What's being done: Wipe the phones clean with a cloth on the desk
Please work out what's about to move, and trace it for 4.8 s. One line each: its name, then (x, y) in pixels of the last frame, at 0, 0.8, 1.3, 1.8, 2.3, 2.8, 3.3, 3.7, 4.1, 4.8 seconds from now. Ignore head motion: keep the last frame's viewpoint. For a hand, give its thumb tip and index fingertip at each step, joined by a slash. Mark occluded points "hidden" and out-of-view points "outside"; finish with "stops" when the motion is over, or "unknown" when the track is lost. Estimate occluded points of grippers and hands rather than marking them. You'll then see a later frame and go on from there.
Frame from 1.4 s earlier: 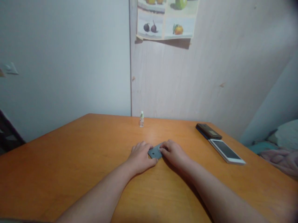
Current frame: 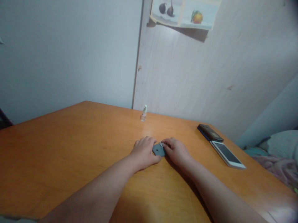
small gray cloth: (162, 145) (170, 146) (174, 146) (172, 145) (168, 145) (168, 144) (174, 138) (171, 138) (162, 141) (172, 137)
left hand: (159, 156)/(156, 145) (160, 157)/(157, 148) (160, 157)/(157, 148) (159, 156)/(157, 147) (159, 157)/(157, 147) (161, 157)/(155, 149) (157, 156)/(161, 146) (154, 152)/(160, 139) (156, 149)/(160, 145) (157, 149)/(159, 145)
right hand: (162, 147)/(159, 145) (172, 147)/(170, 147) (175, 147)/(175, 147) (171, 146)/(171, 146) (169, 146)/(169, 147) (169, 145)/(170, 146) (173, 137)/(174, 139) (171, 138)/(171, 141) (163, 142)/(162, 144) (171, 137)/(171, 141)

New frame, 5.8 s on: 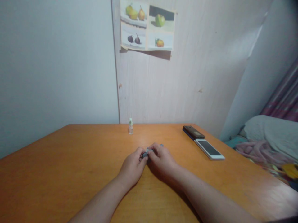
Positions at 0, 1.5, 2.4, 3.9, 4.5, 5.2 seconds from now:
gray smartphone with black screen: (148, 153) (145, 147) (143, 145) (147, 146) (146, 148) (143, 154)
small gray cloth: (149, 151) (161, 142) (160, 141) (147, 149) (155, 142) (148, 149)
left hand: (148, 158)/(147, 157) (140, 148)/(137, 149) (136, 149)/(135, 148) (140, 150)/(140, 148) (140, 149)/(140, 146) (141, 153)/(139, 145)
right hand: (150, 151)/(149, 153) (160, 139)/(162, 143) (159, 137)/(161, 141) (149, 152)/(149, 153) (156, 143)/(157, 146) (150, 151)/(148, 150)

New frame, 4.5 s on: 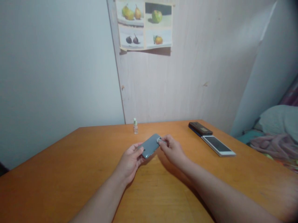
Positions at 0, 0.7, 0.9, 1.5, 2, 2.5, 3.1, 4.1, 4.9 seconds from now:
gray smartphone with black screen: (150, 146) (148, 152) (147, 152) (147, 149) (147, 153) (147, 154) (147, 150) (146, 152) (144, 150)
small gray cloth: (159, 141) (152, 147) (154, 147) (158, 140) (147, 149) (146, 151) (152, 144) (148, 148) (157, 151)
left hand: (145, 148)/(145, 144) (146, 152)/(143, 143) (146, 151)/(143, 143) (150, 151)/(152, 148) (149, 153)/(151, 156) (149, 153)/(150, 157) (150, 153)/(152, 152) (150, 152)/(151, 154) (141, 142)/(143, 142)
right hand: (160, 142)/(162, 144) (154, 149)/(153, 148) (153, 151)/(152, 150) (158, 144)/(155, 143) (153, 155)/(145, 149) (153, 155)/(145, 149) (156, 151)/(149, 145) (155, 153)/(147, 147) (158, 150)/(157, 151)

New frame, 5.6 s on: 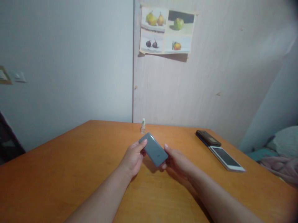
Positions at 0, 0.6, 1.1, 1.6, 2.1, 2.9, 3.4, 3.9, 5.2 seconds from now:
gray smartphone with black screen: (153, 149) (156, 152) (156, 152) (156, 151) (155, 149) (148, 149) (153, 158) (155, 168) (159, 156)
left hand: (148, 140)/(151, 140) (149, 140)/(154, 143) (145, 139)/(152, 144) (146, 140)/(152, 141) (143, 139)/(157, 141) (145, 142)/(157, 143) (146, 142)/(159, 151) (153, 144)/(158, 147) (152, 144)/(154, 147)
right hand: (165, 145)/(157, 157) (164, 147)/(150, 159) (155, 158)/(159, 145) (155, 161)/(161, 142) (152, 158)/(155, 148) (146, 154)/(147, 137) (165, 133)/(165, 128) (151, 139)/(151, 128) (170, 140)/(170, 138)

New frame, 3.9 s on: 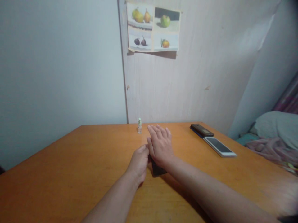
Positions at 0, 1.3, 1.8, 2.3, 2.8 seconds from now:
gray smartphone with black screen: (157, 166) (160, 153) (163, 147) (215, 140) (217, 140)
left hand: (153, 142)/(158, 144) (152, 142)/(154, 145) (156, 144)/(156, 146) (160, 147)/(156, 146) (161, 151)/(160, 150)
right hand: (150, 138)/(149, 127) (169, 137)/(167, 134) (160, 156)/(163, 136) (208, 143)/(217, 134) (214, 143)/(222, 139)

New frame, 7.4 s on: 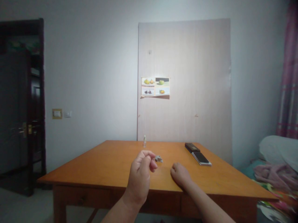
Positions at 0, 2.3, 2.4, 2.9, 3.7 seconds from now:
left hand: (149, 157)/(154, 158) (170, 156)/(165, 172) (163, 156)/(160, 170) (159, 159)/(159, 159) (144, 159)/(147, 159)

